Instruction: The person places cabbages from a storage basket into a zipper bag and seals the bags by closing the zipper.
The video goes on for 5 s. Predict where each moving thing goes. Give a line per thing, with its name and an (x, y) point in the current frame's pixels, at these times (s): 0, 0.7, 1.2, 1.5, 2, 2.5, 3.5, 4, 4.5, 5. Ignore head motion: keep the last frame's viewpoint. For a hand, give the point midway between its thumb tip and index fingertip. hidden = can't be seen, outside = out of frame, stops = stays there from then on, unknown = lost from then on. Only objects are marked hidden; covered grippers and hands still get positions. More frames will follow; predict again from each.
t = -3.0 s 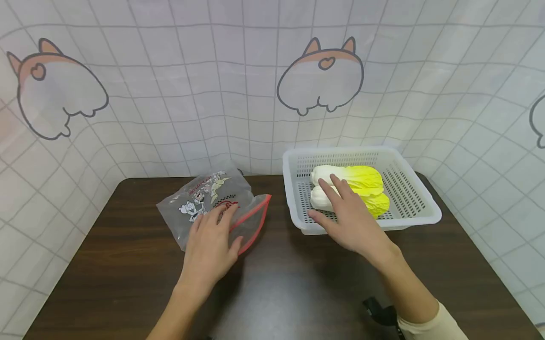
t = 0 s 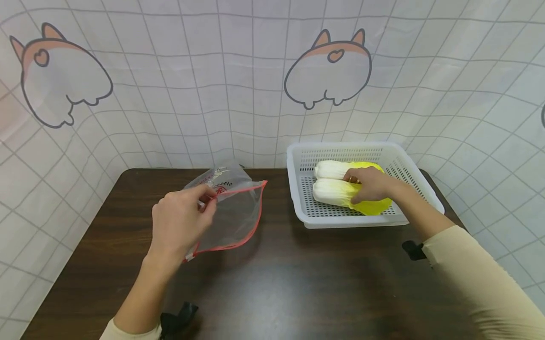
clear printed bag with red zipper: (225, 203) (226, 201) (228, 200) (229, 198) (228, 196) (228, 191) (224, 188) (225, 190) (216, 191) (212, 193)
yellow-white napa cabbage: (352, 195) (351, 186) (328, 186) (309, 195) (279, 219) (258, 216) (240, 210) (238, 203) (235, 194) (230, 189)
left hand: (215, 197) (208, 195) (210, 187) (214, 185) (217, 183) (216, 186) (215, 187) (218, 191) (220, 197) (231, 203)
right hand: (344, 191) (343, 181) (324, 179) (305, 187) (275, 208) (258, 210) (242, 202) (240, 196) (242, 193) (237, 193)

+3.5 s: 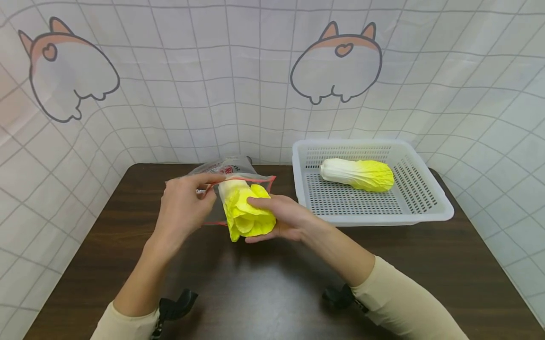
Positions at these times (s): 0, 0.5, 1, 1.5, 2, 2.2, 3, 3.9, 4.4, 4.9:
clear printed bag with red zipper: (228, 185) (229, 187) (221, 188) (216, 190) (227, 190) (227, 190) (228, 194) (233, 192) (232, 196) (235, 196)
yellow-white napa cabbage: (244, 208) (242, 201) (239, 191) (235, 186) (242, 184) (242, 184) (244, 184) (243, 189) (245, 196) (245, 196)
left hand: (219, 184) (223, 188) (224, 194) (236, 200) (230, 200) (227, 198) (222, 211) (206, 193) (207, 182) (210, 176)
right hand: (246, 199) (244, 194) (246, 190) (242, 190) (250, 182) (248, 182) (251, 180) (242, 204) (249, 218) (299, 182)

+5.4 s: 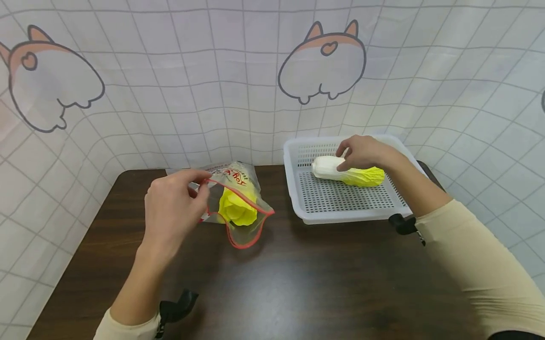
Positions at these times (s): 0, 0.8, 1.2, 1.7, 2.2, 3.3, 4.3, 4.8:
yellow-white napa cabbage: (348, 171) (348, 171) (347, 176) (347, 177) (345, 176) (322, 185) (277, 238) (275, 227)
left hand: (207, 178) (210, 181) (210, 181) (210, 182) (210, 182) (211, 182) (214, 185) (216, 189)
right hand: (334, 165) (342, 168) (339, 171) (338, 174) (336, 173) (312, 185) (269, 229) (265, 215)

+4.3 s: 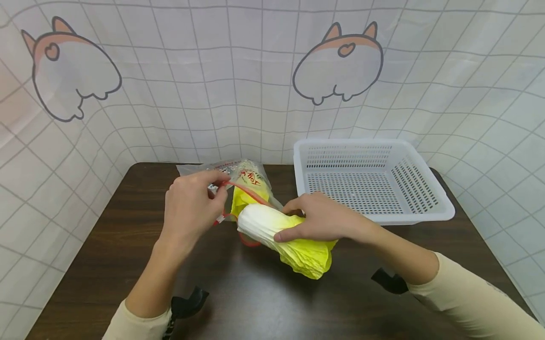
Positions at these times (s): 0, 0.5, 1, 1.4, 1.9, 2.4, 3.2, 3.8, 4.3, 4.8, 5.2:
clear printed bag with red zipper: (239, 191) (243, 185) (243, 184) (235, 183) (231, 184) (230, 184) (232, 186) (237, 187) (241, 186) (241, 190) (243, 192)
yellow-white napa cabbage: (287, 238) (285, 228) (278, 224) (261, 222) (255, 220) (249, 223) (235, 198) (231, 185) (232, 175) (225, 178) (218, 193)
left hand: (226, 182) (227, 186) (229, 186) (231, 185) (233, 185) (234, 186) (246, 192) (256, 194) (258, 192) (246, 187) (231, 176)
right hand: (278, 228) (275, 214) (269, 209) (257, 204) (250, 207) (244, 211) (244, 193) (245, 188) (253, 183) (238, 196) (237, 192)

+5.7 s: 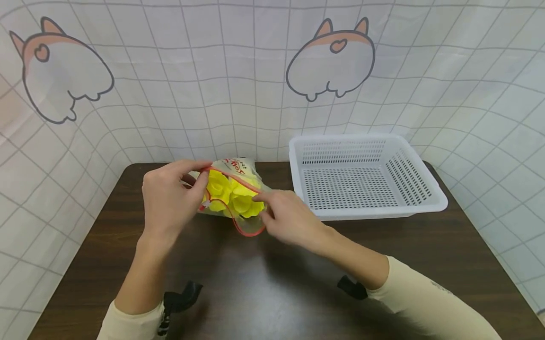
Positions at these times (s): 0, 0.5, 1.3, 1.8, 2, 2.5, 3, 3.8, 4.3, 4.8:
clear printed bag with red zipper: (233, 192) (229, 190) (223, 180) (230, 178) (229, 181) (229, 191) (233, 188) (238, 192) stops
yellow-white napa cabbage: (245, 193) (245, 193) (236, 175) (248, 177) (248, 180) (250, 197) (252, 194) (254, 202) stops
yellow-white napa cabbage: (214, 189) (214, 189) (199, 185) (203, 186) (203, 190) (203, 206) (206, 202) (211, 205) stops
left hand: (209, 166) (202, 172) (183, 190) (177, 181) (170, 175) (153, 166) (162, 168) (176, 166) stops
right hand: (257, 205) (272, 183) (269, 152) (276, 138) (279, 136) (285, 135) (282, 134) (189, 166) (186, 167) (192, 168)

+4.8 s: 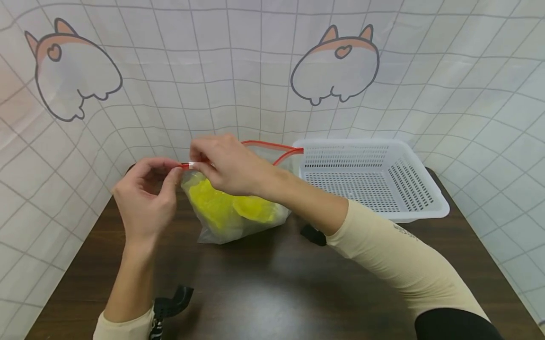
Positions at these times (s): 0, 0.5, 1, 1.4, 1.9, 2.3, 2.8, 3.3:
clear printed bag with red zipper: (240, 195) (240, 195) (234, 193) (221, 196) (215, 195) (214, 183) (221, 179) hidden
yellow-white napa cabbage: (258, 207) (257, 207) (254, 203) (241, 199) (235, 199) (233, 184) (235, 176) hidden
yellow-white napa cabbage: (215, 207) (215, 208) (210, 204) (198, 207) (191, 207) (192, 194) (194, 182) hidden
left hand: (182, 166) (186, 168) (161, 173) (137, 177) (128, 177) (134, 165) (168, 203) unknown
right hand: (197, 168) (196, 172) (219, 168) (249, 157) (272, 147) (267, 140) (280, 167) unknown

